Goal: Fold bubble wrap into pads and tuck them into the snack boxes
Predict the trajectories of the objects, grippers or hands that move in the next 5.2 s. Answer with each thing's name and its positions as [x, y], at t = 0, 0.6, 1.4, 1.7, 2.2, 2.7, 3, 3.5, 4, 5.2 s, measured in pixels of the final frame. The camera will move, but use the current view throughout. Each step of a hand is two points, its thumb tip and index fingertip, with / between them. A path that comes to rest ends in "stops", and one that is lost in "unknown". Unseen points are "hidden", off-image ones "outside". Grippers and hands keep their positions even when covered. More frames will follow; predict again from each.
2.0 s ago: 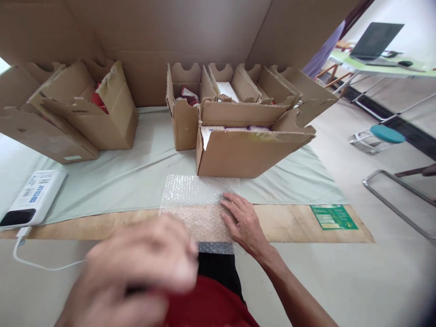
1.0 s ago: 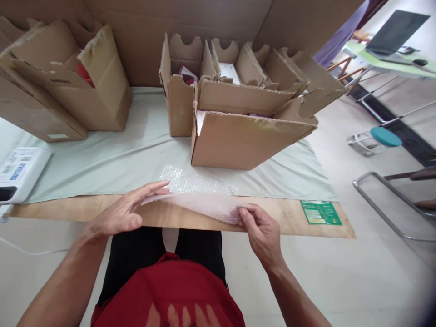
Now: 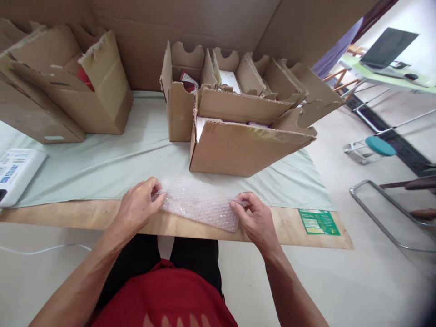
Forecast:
short bubble wrap sheet: [199, 202] [198, 202] [200, 217] [187, 215] [168, 209] [163, 191] [164, 188] [168, 198] [170, 202] [363, 74]
left hand: [162, 194]/[160, 191] [165, 196]/[168, 184] [170, 214]/[183, 204] [162, 217]/[178, 207] [157, 229]/[173, 220] [157, 198]/[155, 175] [158, 197]/[154, 177] [158, 195]/[160, 186] [158, 198]/[155, 180] [212, 142]/[231, 138]
right hand: [233, 201]/[235, 203] [228, 194]/[228, 182] [228, 228]/[219, 216] [212, 238]/[206, 232] [181, 259]/[178, 226] [177, 216]/[168, 199] [179, 209]/[171, 202] [182, 195]/[180, 190] [180, 201]/[181, 202] [358, 89]/[361, 85]

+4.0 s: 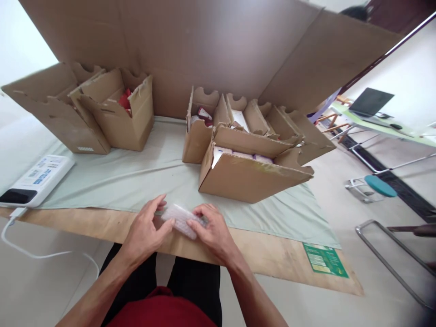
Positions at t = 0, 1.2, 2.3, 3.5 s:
short bubble wrap sheet: [183, 220] [351, 133] [181, 220] [282, 227]
left hand: [170, 214]/[168, 196] [227, 171]/[244, 170] [201, 224]/[195, 209] [210, 239]/[210, 237]
right hand: [189, 220]/[190, 221] [342, 147]/[345, 144] [203, 222]/[199, 224] [337, 208]/[337, 204]

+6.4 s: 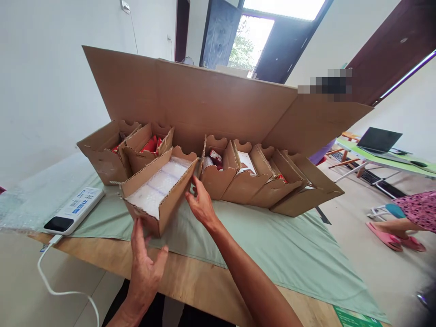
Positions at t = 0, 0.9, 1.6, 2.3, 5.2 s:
cardboard box of white and purple packs: [160, 193] [185, 164] stops
cardboard box of red snack bags: [148, 147] [148, 147] [148, 147] [143, 155] [238, 206]
left hand: [165, 241]/[141, 218] [188, 208]/[175, 189] [169, 198]/[159, 181] [118, 185]/[119, 181] [44, 200]/[33, 198]
right hand: [186, 193]/[189, 174] [189, 223]/[183, 211] [188, 220]/[182, 215] [150, 163]/[145, 162] unknown

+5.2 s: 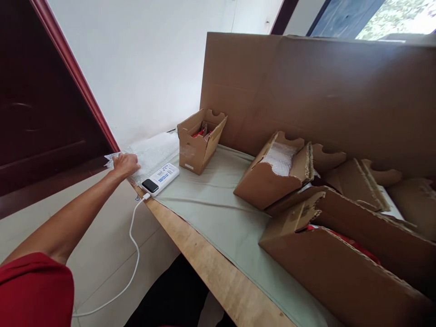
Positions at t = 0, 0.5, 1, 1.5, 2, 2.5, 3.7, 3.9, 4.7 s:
cardboard box of red snack bags: [347, 263] [347, 263] [347, 263] [347, 263] [365, 276] [372, 271] stops
long bubble wrap sheet: [140, 156] [150, 155] [202, 221] [256, 276] [256, 276] [257, 277] outside outside outside
left hand: [143, 167]/[138, 163] [145, 155]/[140, 156] [208, 246]/[207, 239] outside [304, 275]/[286, 231] [229, 244]/[233, 236] [232, 305]/[237, 319] outside/[222, 318] [230, 246]/[222, 246]

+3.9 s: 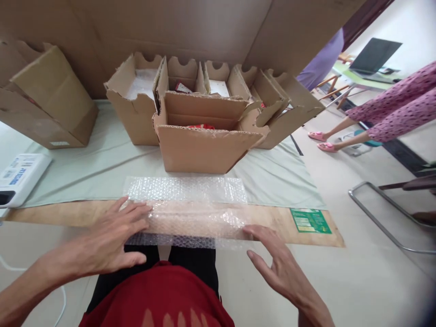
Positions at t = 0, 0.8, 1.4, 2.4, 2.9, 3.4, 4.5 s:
long bubble wrap sheet: [189, 213] [193, 208] [194, 201] [193, 208] [194, 209] [195, 210] [199, 200]
left hand: [140, 248]/[148, 233] [129, 185]/[127, 189] [171, 202]/[177, 189] [173, 217]/[178, 193] [146, 241]/[169, 213] [133, 229]/[156, 215] [143, 186]/[139, 190]
right hand: [252, 246]/[245, 231] [251, 194]/[251, 191] [219, 199]/[218, 184] [234, 204]/[233, 191] [253, 236]/[243, 221] [261, 232]/[251, 230] [250, 197]/[255, 202]

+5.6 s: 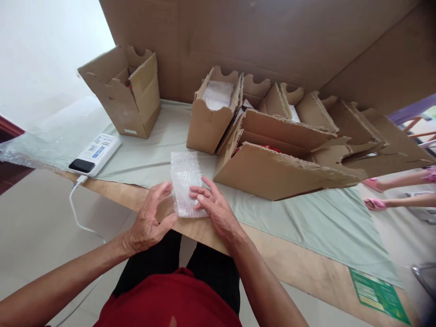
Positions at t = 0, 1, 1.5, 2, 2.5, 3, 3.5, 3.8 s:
left hand: [174, 214]/[172, 184] [182, 206]/[188, 196] [177, 208]/[182, 203] [182, 222]/[183, 207] [174, 199]/[175, 188] [170, 202]/[174, 199] [168, 207]/[171, 206] [171, 202]/[174, 199]
right hand: [200, 195]/[201, 176] [205, 213]/[202, 198] [199, 220]/[196, 200] [198, 215]/[188, 209] [197, 202]/[194, 192] [194, 207]/[189, 191] [196, 190]/[189, 183] [197, 191]/[190, 183]

